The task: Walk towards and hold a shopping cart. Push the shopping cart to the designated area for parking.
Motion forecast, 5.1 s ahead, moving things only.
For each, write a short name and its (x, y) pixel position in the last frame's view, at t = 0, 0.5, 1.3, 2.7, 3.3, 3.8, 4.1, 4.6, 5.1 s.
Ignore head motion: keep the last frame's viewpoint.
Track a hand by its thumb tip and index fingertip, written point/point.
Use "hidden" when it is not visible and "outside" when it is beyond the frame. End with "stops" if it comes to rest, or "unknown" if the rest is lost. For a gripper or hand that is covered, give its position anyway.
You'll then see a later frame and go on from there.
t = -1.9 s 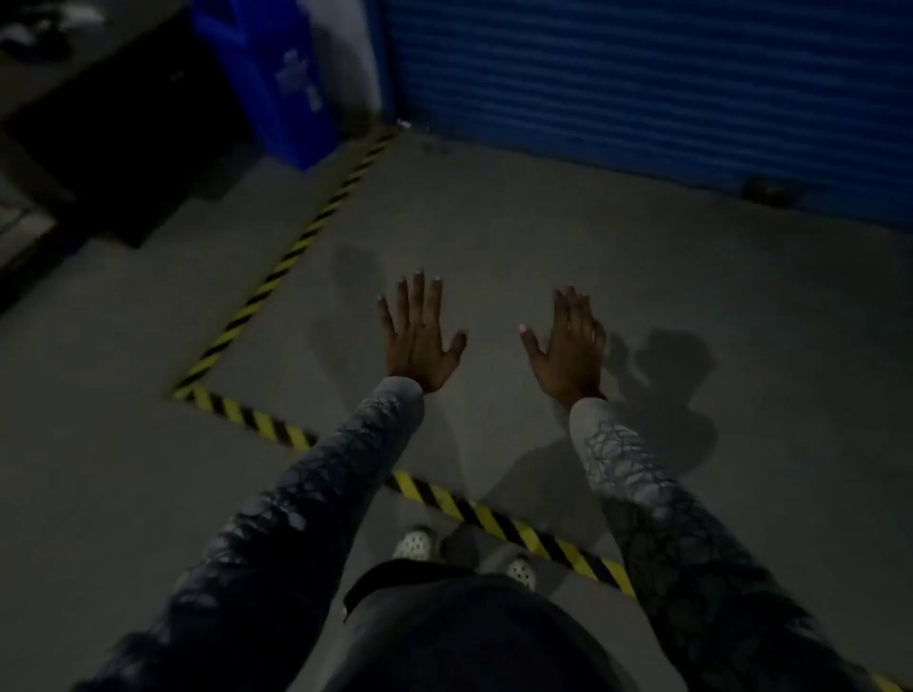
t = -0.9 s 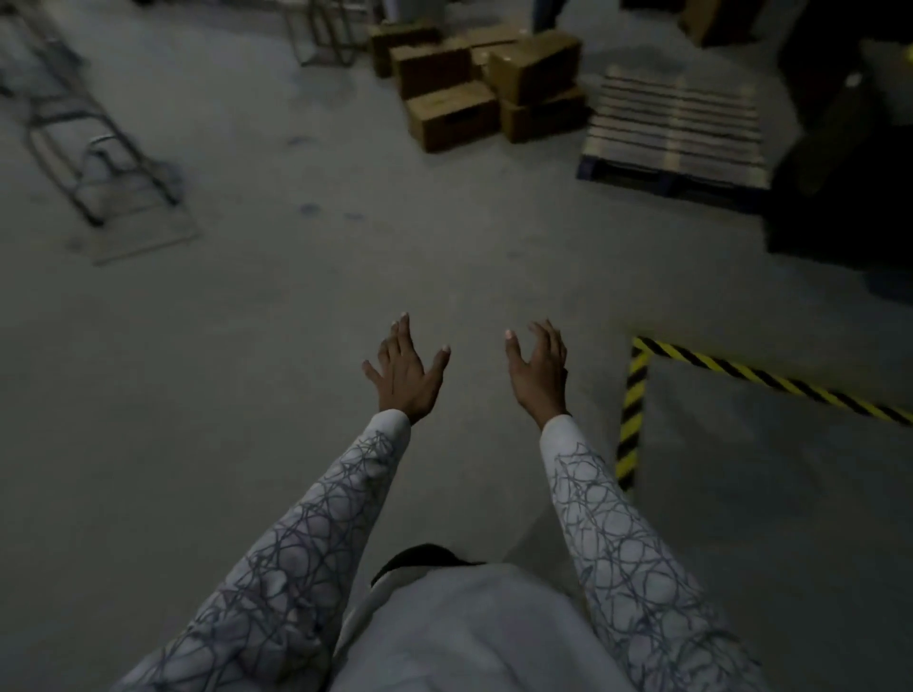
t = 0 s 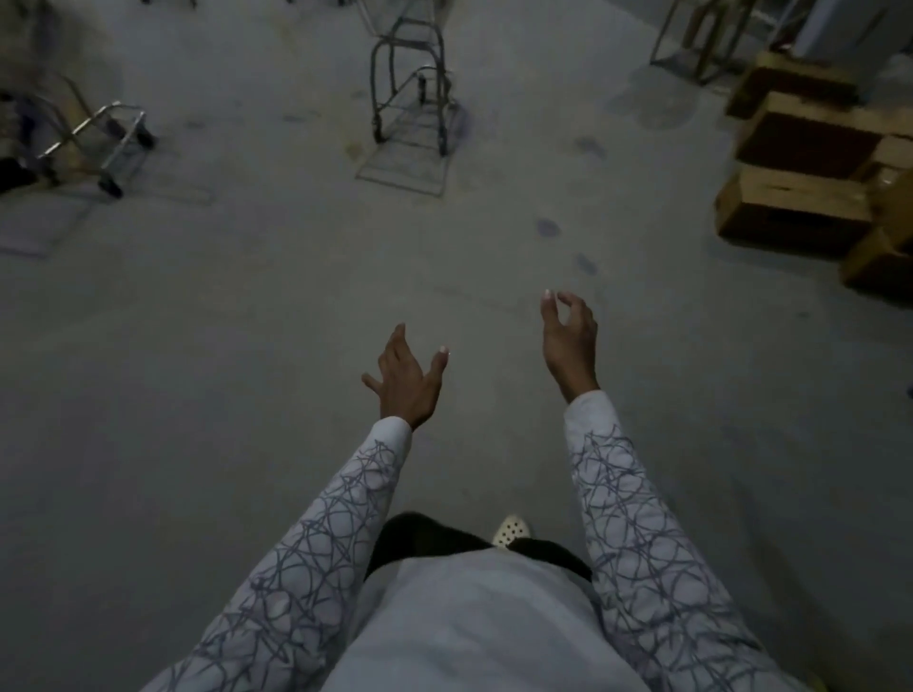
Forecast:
metal shopping cart with red handle ends: (409, 50) (409, 50) (409, 50) outside (425, 6) outside outside outside outside
left hand: (443, 347)/(401, 325) (417, 226)/(384, 224) (432, 47)/(424, 56) outside outside outside outside outside outside
right hand: (547, 295)/(555, 299) (485, 170)/(496, 173) (470, 55)/(472, 59) outside outside outside outside outside outside

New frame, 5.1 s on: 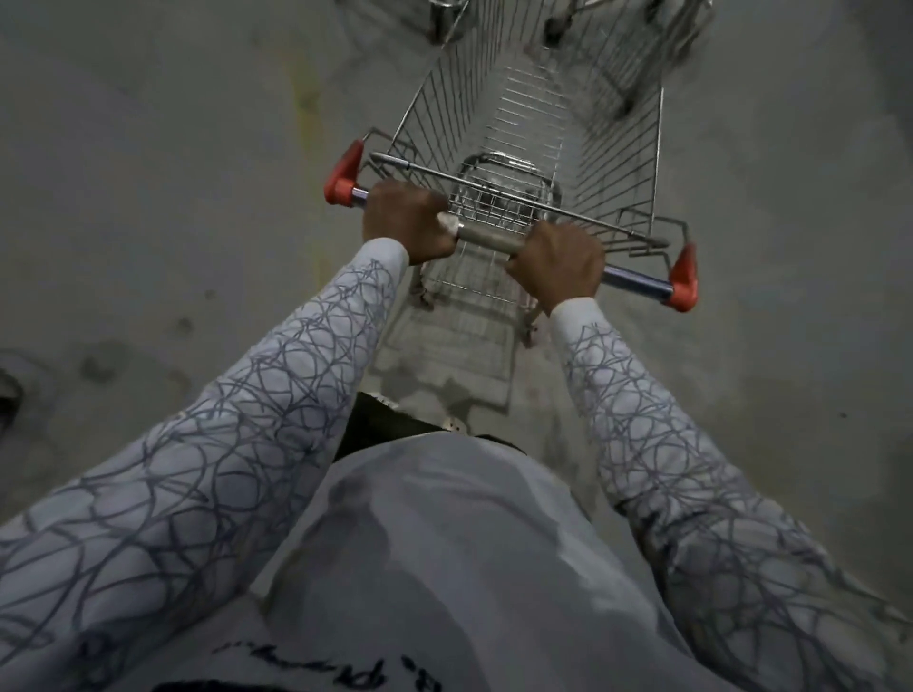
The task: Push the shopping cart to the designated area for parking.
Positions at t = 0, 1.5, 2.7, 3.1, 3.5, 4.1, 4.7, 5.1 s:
metal shopping cart with red handle ends: (516, 136) outside (223, 454) (377, 575) (438, 656) outside outside outside
left hand: (441, 228)/(427, 229) (213, 117)/(198, 135) (362, 426)/(377, 449) (456, 477)/(487, 495) (506, 516)/(535, 528) outside outside outside
right hand: (516, 257)/(536, 257) (234, 48)/(229, 38) (296, 382)/(269, 384) (393, 461)/(362, 476) (430, 502)/(401, 521) outside outside outside

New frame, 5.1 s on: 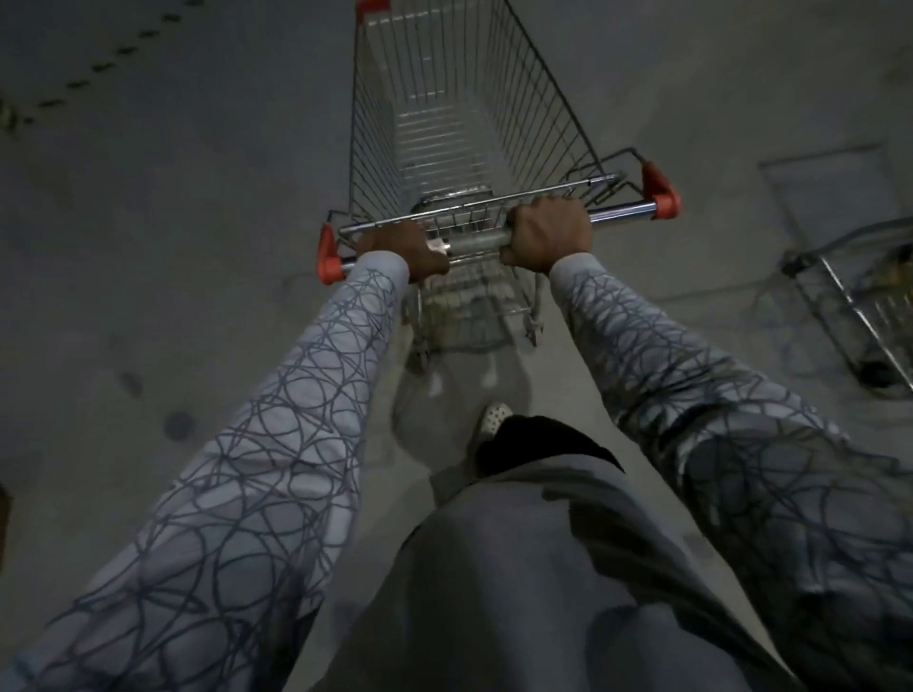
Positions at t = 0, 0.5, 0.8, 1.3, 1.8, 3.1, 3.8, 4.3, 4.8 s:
metal shopping cart with red handle ends: (456, 131) outside outside outside outside outside outside outside outside
left hand: (447, 264)/(421, 254) (387, 103)/(368, 112) (303, 24)/(287, 27) outside outside outside outside outside outside
right hand: (505, 251)/(519, 233) (436, 81)/(445, 80) (349, 3)/(362, 5) outside outside outside outside outside outside

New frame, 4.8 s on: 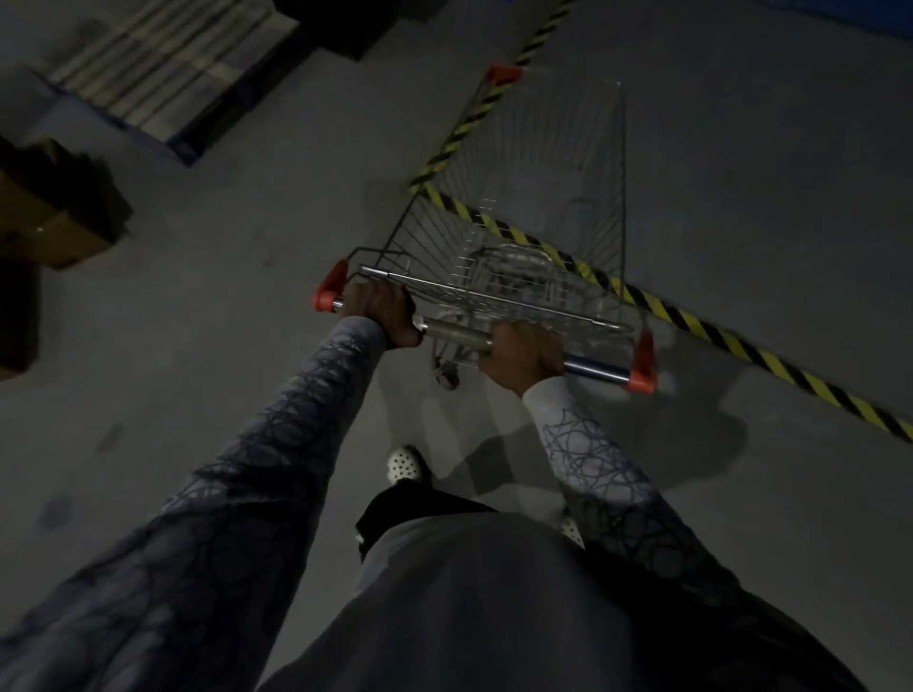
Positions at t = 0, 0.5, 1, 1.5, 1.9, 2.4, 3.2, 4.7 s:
metal shopping cart with red handle ends: (525, 221) (437, 162) (395, 65) outside outside outside outside outside
left hand: (416, 329)/(401, 312) (335, 254)/(335, 243) (317, 151)/(314, 146) (285, 47)/(283, 59) (280, 12)/(276, 34) outside outside outside
right hand: (485, 359)/(495, 352) (362, 273)/(399, 280) (356, 175)/(381, 177) (307, 85)/(337, 94) (361, 46)/(367, 76) outside/(440, 13) outside outside

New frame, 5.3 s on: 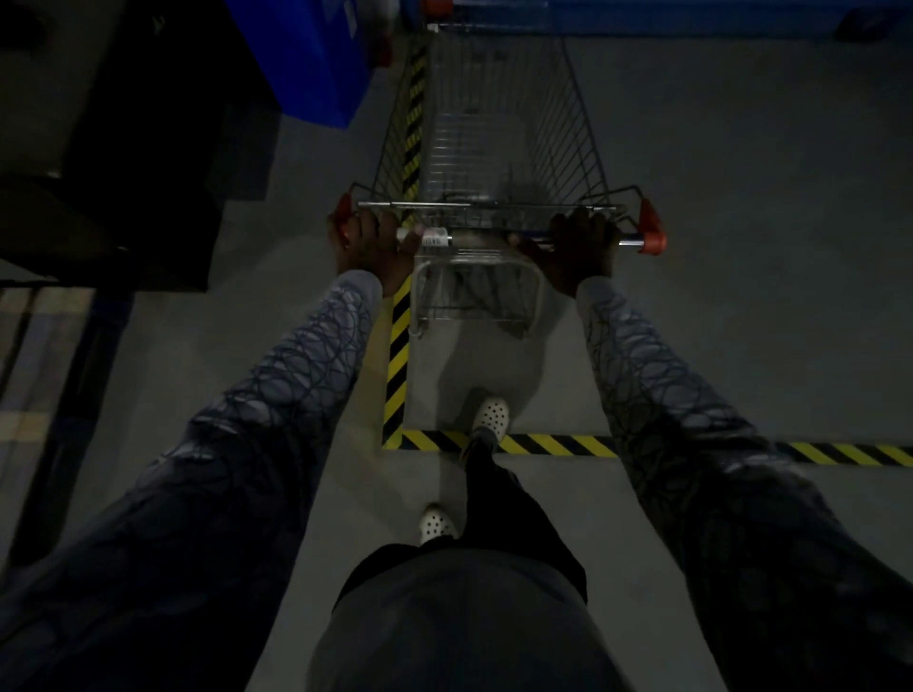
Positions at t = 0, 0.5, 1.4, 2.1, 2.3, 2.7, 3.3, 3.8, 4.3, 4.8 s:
metal shopping cart with red handle ends: (485, 150) (466, 237) (455, 380) (451, 422) (452, 427) (452, 436) (446, 440) (446, 435) (446, 441) (441, 455)
left hand: (417, 233)/(383, 248) (394, 320)/(362, 314) (378, 458)/(340, 432) (367, 491)/(334, 467) (367, 494)/(336, 464) (365, 499)/(334, 475) (360, 502)/(327, 499) (365, 507)/(334, 485) (364, 507)/(331, 493) (359, 516)/(321, 513)
right hand: (516, 245)/(558, 242) (503, 334)/(549, 324) (499, 474)/(551, 447) (492, 518)/(545, 485) (493, 529)/(546, 490) (490, 536)/(547, 498) (490, 532)/(547, 498) (493, 527)/(548, 497) (494, 529)/(547, 504) (495, 536)/(550, 515)

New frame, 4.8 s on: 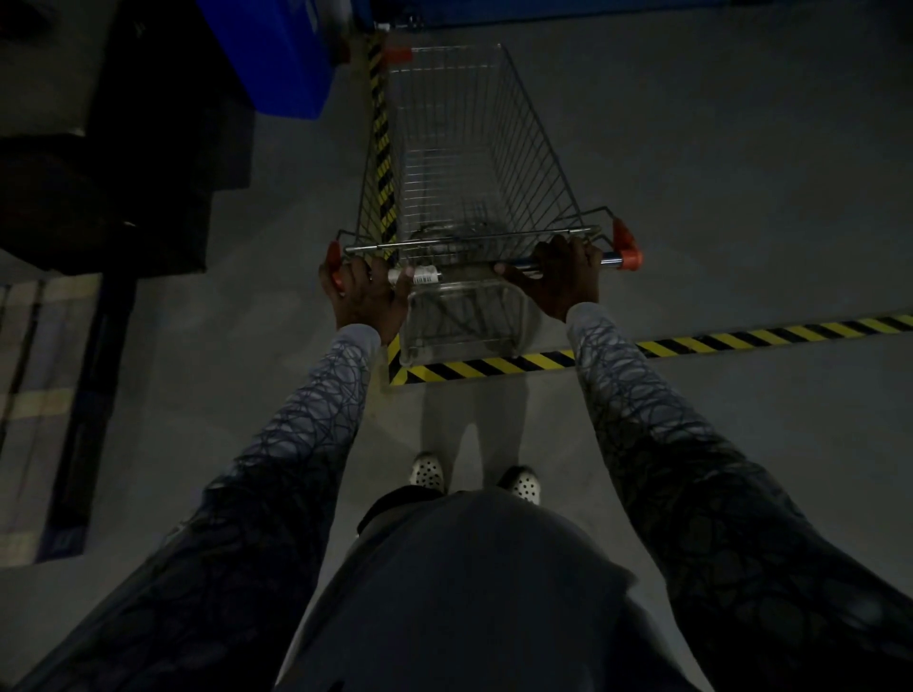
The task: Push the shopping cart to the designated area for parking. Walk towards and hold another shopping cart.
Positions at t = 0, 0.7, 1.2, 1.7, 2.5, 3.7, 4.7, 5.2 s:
left hand: (399, 269)/(369, 275) (402, 268)/(374, 275) (445, 328)/(424, 289) (478, 362)/(463, 323) outside unknown
right hand: (502, 267)/(541, 272) (502, 263)/(537, 262) (523, 290)/(560, 266) (555, 342)/(591, 316) outside unknown

